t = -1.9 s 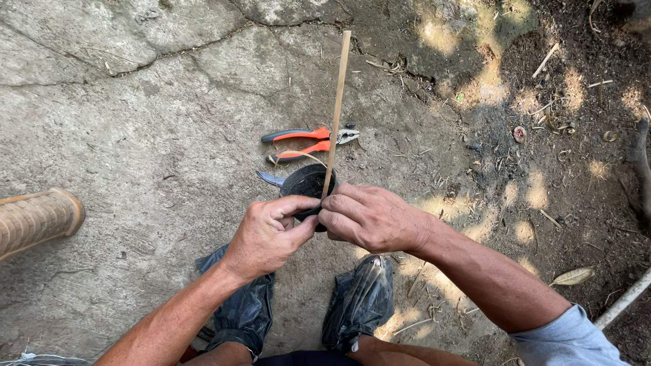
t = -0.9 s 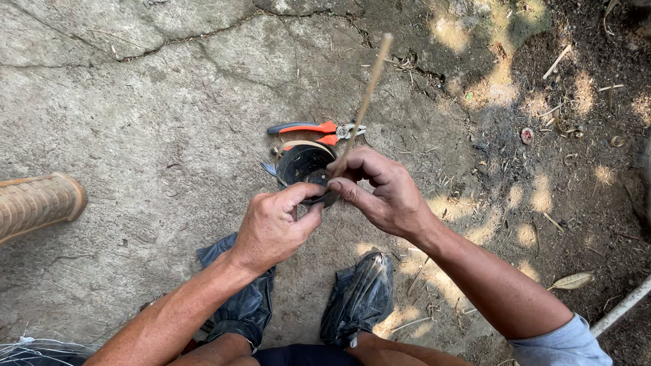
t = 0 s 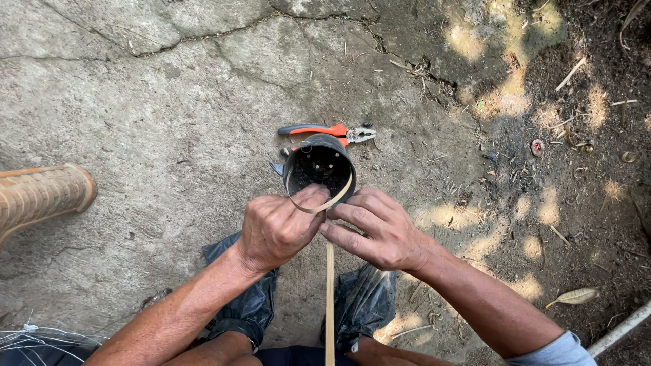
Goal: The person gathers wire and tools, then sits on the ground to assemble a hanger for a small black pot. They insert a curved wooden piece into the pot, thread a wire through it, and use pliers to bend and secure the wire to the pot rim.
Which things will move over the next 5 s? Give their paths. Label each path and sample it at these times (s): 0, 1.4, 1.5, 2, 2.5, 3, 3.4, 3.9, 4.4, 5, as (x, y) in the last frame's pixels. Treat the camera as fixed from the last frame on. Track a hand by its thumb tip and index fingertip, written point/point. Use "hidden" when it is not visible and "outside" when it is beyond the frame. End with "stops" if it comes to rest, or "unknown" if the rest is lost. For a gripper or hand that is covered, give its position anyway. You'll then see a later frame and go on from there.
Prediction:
small black plastic pot: (319, 170) (314, 173) (311, 175) (310, 172) (315, 177) (285, 157) (273, 137) (278, 137) (280, 136) (269, 131)
curved bamboo strip: (330, 229) (314, 169) (303, 186) (275, 144) (284, 145) (226, 134) (222, 159) (183, 128) (197, 140) (249, 189)
orange-handled pliers: (334, 136) (334, 136) (334, 136) (334, 136) (334, 136) (333, 137) (330, 151) (409, 131) (378, 185) (344, 203)
left hand: (319, 210)/(321, 194) (327, 215)/(321, 198) (321, 213)/(320, 193) (319, 207)/(316, 196) (321, 213)/(318, 205) (293, 184)/(292, 179) (291, 177)/(283, 165) (286, 172)/(284, 163) (294, 174)/(289, 160) (294, 169)/(287, 155)
right hand: (339, 237)/(323, 225) (326, 217)/(321, 200) (324, 212)/(319, 191) (330, 210)/(328, 188) (338, 219)/(331, 203) (360, 147)/(359, 122) (354, 169)/(353, 152) (441, 125)/(431, 105) (380, 168)/(380, 150) (331, 221)/(334, 190)

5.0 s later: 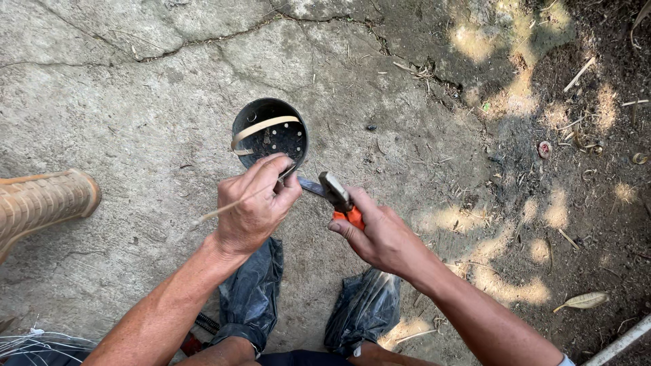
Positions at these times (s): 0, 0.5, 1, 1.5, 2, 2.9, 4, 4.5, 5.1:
small black plastic pot: (270, 136) (276, 146) (281, 152) (284, 160) (284, 161) (278, 155) (283, 159) (286, 163) (284, 155)
curved bamboo strip: (249, 195) (299, 211) (310, 214) (309, 222) (316, 219) (290, 166) (293, 178) (294, 190) (250, 134)
orange-handled pliers: (346, 208) (343, 210) (339, 212) (335, 221) (338, 228) (335, 196) (338, 220) (345, 228) (360, 183)
left hand: (295, 174)/(287, 161) (294, 181)/(291, 170) (301, 192)/(297, 173) (297, 197)/(296, 176) (298, 199)/(298, 181) (295, 188)/(293, 178) (298, 193)/(296, 185) (300, 200)/(296, 188) (298, 187)/(294, 176)
right hand: (333, 227)/(336, 195) (342, 214)/(333, 185) (338, 215)/(338, 191) (335, 225)/(341, 219) (328, 239)/(340, 224) (355, 213)/(344, 184) (333, 231)/(343, 221) (332, 240)/(336, 220) (355, 186)/(365, 188)

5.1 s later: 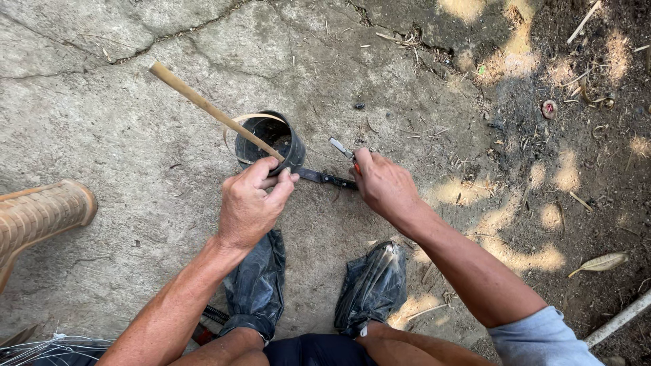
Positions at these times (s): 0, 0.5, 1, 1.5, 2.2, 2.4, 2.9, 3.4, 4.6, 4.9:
small black plastic pot: (270, 142) (273, 141) (289, 146) (284, 145) (269, 137) (263, 130) (263, 129) (262, 131) (266, 140) (248, 128)
curved bamboo strip: (232, 124) (234, 123) (263, 159) (267, 180) (232, 161) (240, 173) (296, 191) (298, 190) (293, 193) (267, 183)
orange-handled pliers: (354, 163) (352, 175) (334, 209) (353, 168) (368, 173) (366, 176) (351, 174) (348, 177) (342, 199) (331, 176)
left hand: (288, 173)/(283, 163) (292, 170)/(289, 160) (308, 183)/(306, 169) (307, 184)/(302, 168) (296, 173)/(292, 163) (293, 165)/(285, 154) (291, 166)/(287, 152) (291, 167)/(287, 153) (290, 170)/(288, 159) (279, 160)/(272, 149)
right hand: (350, 167)/(361, 168) (332, 189)/(335, 165) (321, 199)/(319, 178) (318, 173)/(328, 158) (351, 184)/(362, 151) (363, 182)/(360, 147) (367, 179)/(354, 143) (364, 187)/(355, 153) (350, 223)/(347, 189) (336, 200)/(345, 147)

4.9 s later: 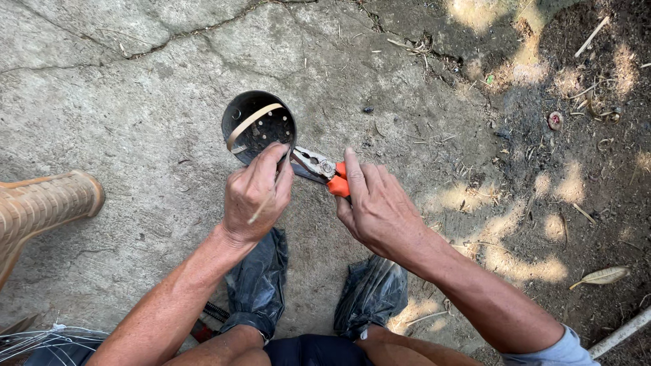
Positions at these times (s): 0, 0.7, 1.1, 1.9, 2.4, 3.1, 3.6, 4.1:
small black plastic pot: (259, 128) (291, 148) (286, 145) (265, 138) (284, 142) (266, 136) (277, 141) (279, 136)
curved bamboo strip: (275, 183) (304, 219) (285, 137) (260, 127) (292, 191) (277, 152) (281, 181) (277, 129)
orange-handled pliers: (338, 179) (352, 225) (347, 211) (336, 193) (345, 218) (336, 188) (343, 212) (342, 202)
left hand: (288, 161)/(282, 149) (305, 184)/(305, 169) (305, 180)/(303, 167) (287, 168)/(285, 157) (302, 175)/(299, 164) (289, 165)/(286, 153) (295, 173)/(294, 161) (300, 167)/(297, 157)
right hand: (342, 203)/(353, 151) (351, 241)/(338, 246) (343, 248)/(343, 226) (343, 215)/(343, 206) (347, 222)/(334, 235) (343, 212)/(350, 157) (340, 219)/(330, 222) (333, 238)/(337, 207)

